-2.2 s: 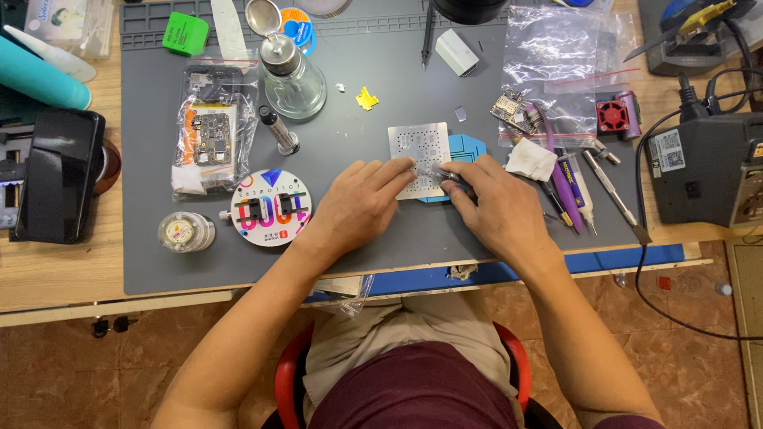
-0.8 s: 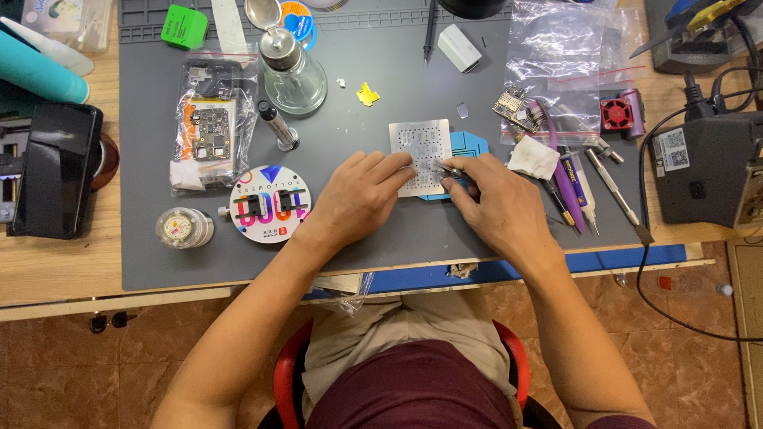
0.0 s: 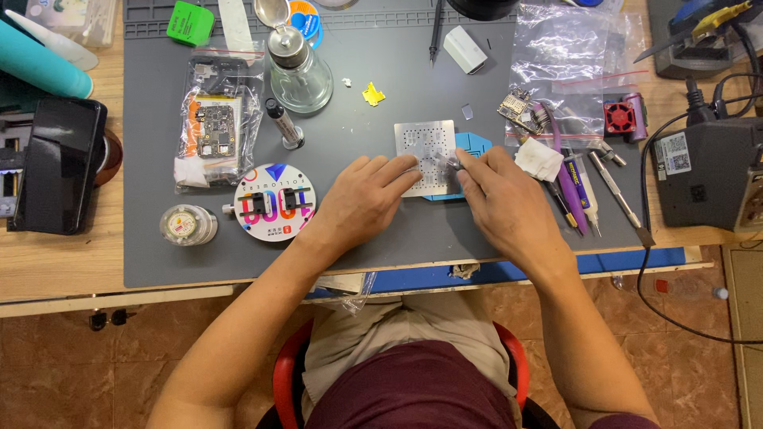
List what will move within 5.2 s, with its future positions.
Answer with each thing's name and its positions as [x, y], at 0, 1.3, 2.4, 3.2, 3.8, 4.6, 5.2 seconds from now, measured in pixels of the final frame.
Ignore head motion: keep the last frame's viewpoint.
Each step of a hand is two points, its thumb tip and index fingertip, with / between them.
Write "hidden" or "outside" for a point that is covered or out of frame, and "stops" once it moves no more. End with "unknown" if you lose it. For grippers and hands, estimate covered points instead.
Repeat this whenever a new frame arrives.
double-ended metal spatula: [455, 166] [466, 233] [461, 239] [452, 240] [453, 234] [450, 232] [450, 229]
right hand: [464, 173]/[456, 154] [442, 192]/[441, 182] [440, 194]/[440, 189] [436, 194]/[435, 193] stops

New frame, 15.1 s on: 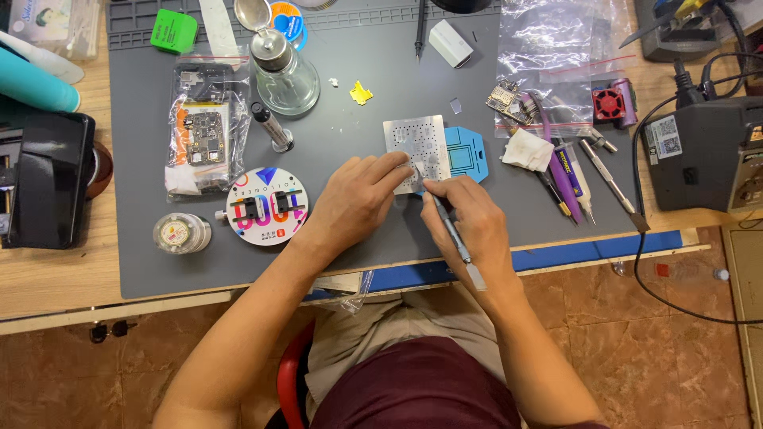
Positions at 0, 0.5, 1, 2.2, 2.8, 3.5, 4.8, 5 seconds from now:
double-ended metal spatula: [448, 224] [449, 231] [452, 232] [449, 234] [441, 241] [448, 235] [451, 222] [469, 218]
right hand: [430, 194]/[425, 189] [428, 196]/[425, 191] [432, 198]/[425, 193] [428, 201]/[426, 197] [427, 203]/[425, 200] [430, 200]/[427, 197] [433, 188]/[429, 188] [449, 179]/[448, 169]

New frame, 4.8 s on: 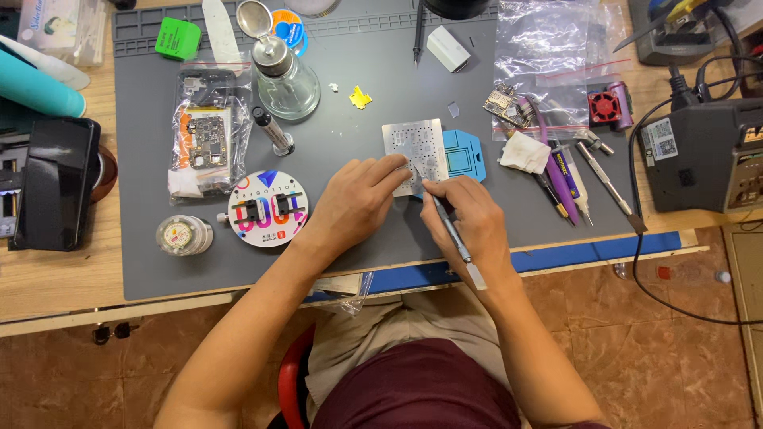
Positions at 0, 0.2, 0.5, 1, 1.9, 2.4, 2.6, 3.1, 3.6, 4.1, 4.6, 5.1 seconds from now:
double-ended metal spatula: [448, 224] [465, 220] [483, 226] [450, 233] [523, 239] [583, 242] [617, 247] [510, 174] [459, 154] stops
left hand: [388, 179]/[407, 173] [390, 180]/[408, 175] [388, 178]/[407, 172] [387, 180]/[407, 173] [394, 167]/[401, 171] [394, 164]/[400, 174] [395, 168]/[404, 172] [381, 180]/[405, 172] stops
right hand: [430, 190]/[427, 191] [446, 182]/[445, 172] [464, 190]/[465, 171] [430, 201]/[424, 191] [489, 194]/[494, 185] [520, 196]/[528, 185] [537, 205]/[531, 193] [476, 183]/[497, 160] [438, 173]/[448, 144] [393, 208]/[415, 154] [409, 212]/[442, 211] [392, 239]/[427, 216]

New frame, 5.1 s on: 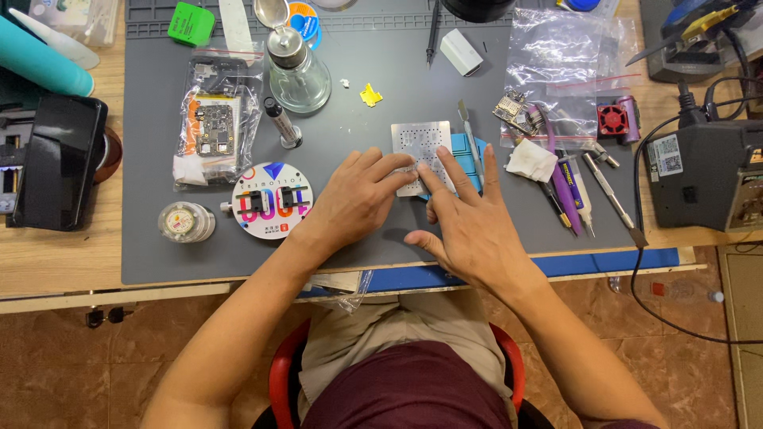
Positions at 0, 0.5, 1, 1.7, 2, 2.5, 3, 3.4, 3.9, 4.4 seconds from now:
right hand: [398, 238]/[433, 216] [406, 214]/[445, 201] [401, 223]/[437, 210] [418, 202]/[443, 161] [416, 216]/[427, 180] [421, 211]/[437, 187] [415, 221]/[435, 186] [405, 235]/[438, 214] [416, 212]/[425, 171] [414, 204]/[427, 160]

